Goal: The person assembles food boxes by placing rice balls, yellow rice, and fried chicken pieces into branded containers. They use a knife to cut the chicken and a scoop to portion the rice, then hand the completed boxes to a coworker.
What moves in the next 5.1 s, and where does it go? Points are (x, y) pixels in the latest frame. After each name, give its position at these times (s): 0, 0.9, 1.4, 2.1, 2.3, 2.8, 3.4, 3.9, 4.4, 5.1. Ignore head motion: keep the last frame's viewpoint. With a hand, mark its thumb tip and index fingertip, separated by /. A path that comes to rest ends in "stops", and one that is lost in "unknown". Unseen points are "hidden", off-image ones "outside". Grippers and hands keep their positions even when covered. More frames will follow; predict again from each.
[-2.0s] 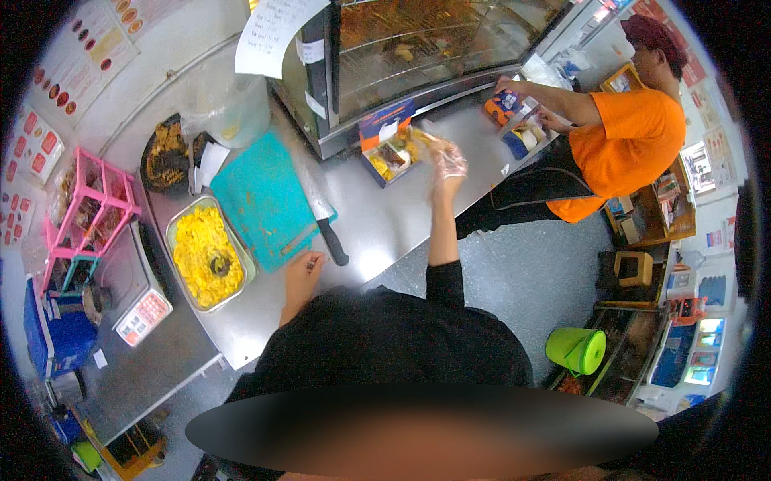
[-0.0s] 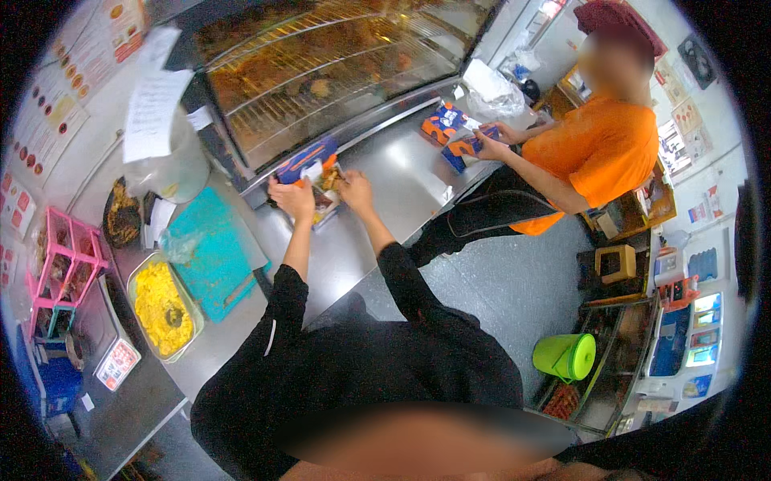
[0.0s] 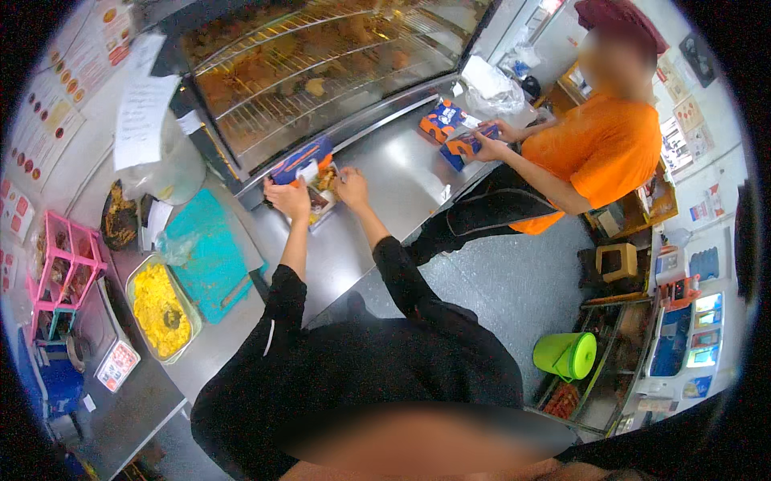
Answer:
blue and orange food box: (308, 184) (351, 185) (352, 191) stops
fried chicken piece: (326, 179) (375, 193) stops
orange sauce packet: hidden hidden hidden hidden hidden hidden hidden (90, 283) (83, 318) (367, 222)
left hand: (298, 175)/(265, 177) (313, 188)/(298, 167) (314, 174)/(304, 166) (328, 193)/(308, 171) (316, 226)/(303, 208) (149, 318)/(148, 318) (84, 297)/(85, 297) (87, 290)/(85, 292) (82, 315)/(87, 321) (320, 230)/(303, 211)
right hand: (337, 178)/(343, 172) (376, 166)/(384, 148) (371, 158)/(377, 147) (373, 169)/(382, 150) (378, 184)/(395, 152) (311, 233)/(311, 221) (202, 270)/(198, 264) (207, 276)/(206, 269) (201, 296)/(200, 289) (365, 226)/(365, 227)

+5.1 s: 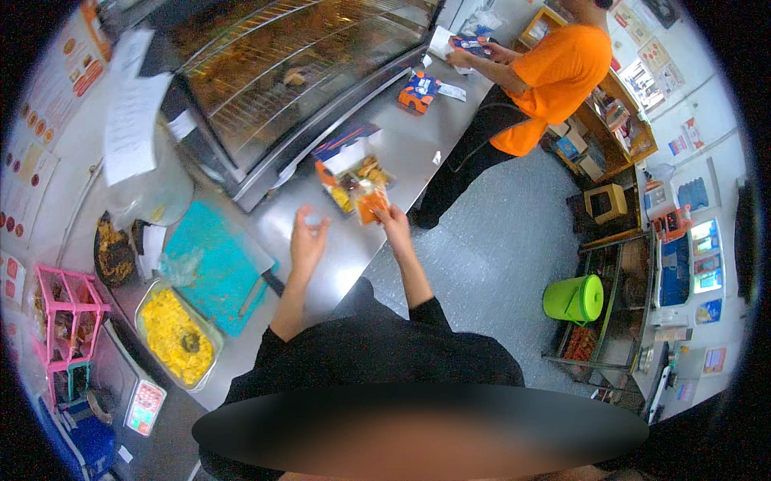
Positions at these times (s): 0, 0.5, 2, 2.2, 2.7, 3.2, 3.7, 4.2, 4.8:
blue and orange food box: (352, 171) (346, 176) (353, 186) (352, 185) (354, 186) (385, 155) (409, 127) stops
orange sauce packet: (372, 204) (353, 184) hidden hidden hidden hidden hidden hidden hidden
left hand: (327, 221)/(305, 206) (318, 173)/(287, 162) (358, 209)/(367, 175) (355, 206)/(367, 176) (364, 210)/(368, 174) (398, 163)/(386, 144) (409, 126)/(398, 115) (461, 221)/(456, 209) (530, 195)/(519, 201)
right hand: (370, 208)/(370, 210) (368, 149)/(374, 129) (381, 201)/(379, 187) (379, 202)/(379, 189) (381, 204)/(376, 188) (425, 244)/(432, 224) (458, 317)/(461, 311) (515, 325)/(507, 324) (568, 182)/(562, 179)

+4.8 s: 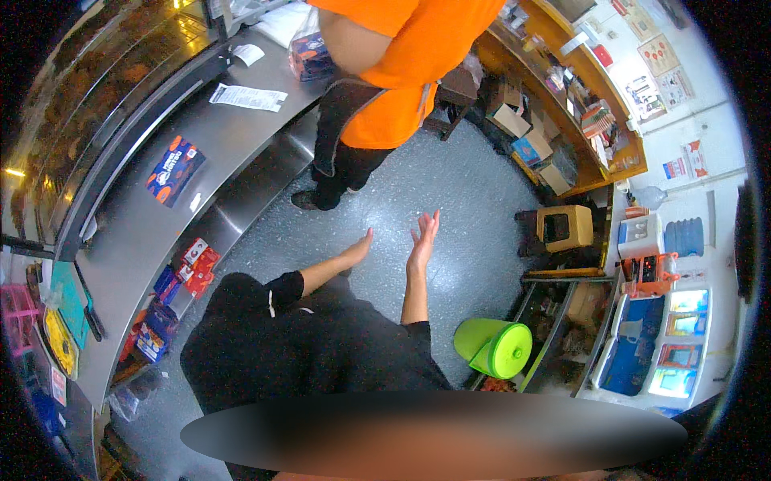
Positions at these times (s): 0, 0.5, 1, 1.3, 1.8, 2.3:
left hand: (377, 234)/(373, 236) (495, 239)/(494, 231) (403, 241)/(396, 234) (442, 213)/(430, 212) (524, 149)/(517, 150) (555, 97)/(551, 94)
right hand: (431, 223)/(436, 213) (449, 308)/(454, 315) (478, 274)/(474, 279) (491, 233)/(489, 234) (532, 221)/(528, 225) (561, 169)/(560, 175)

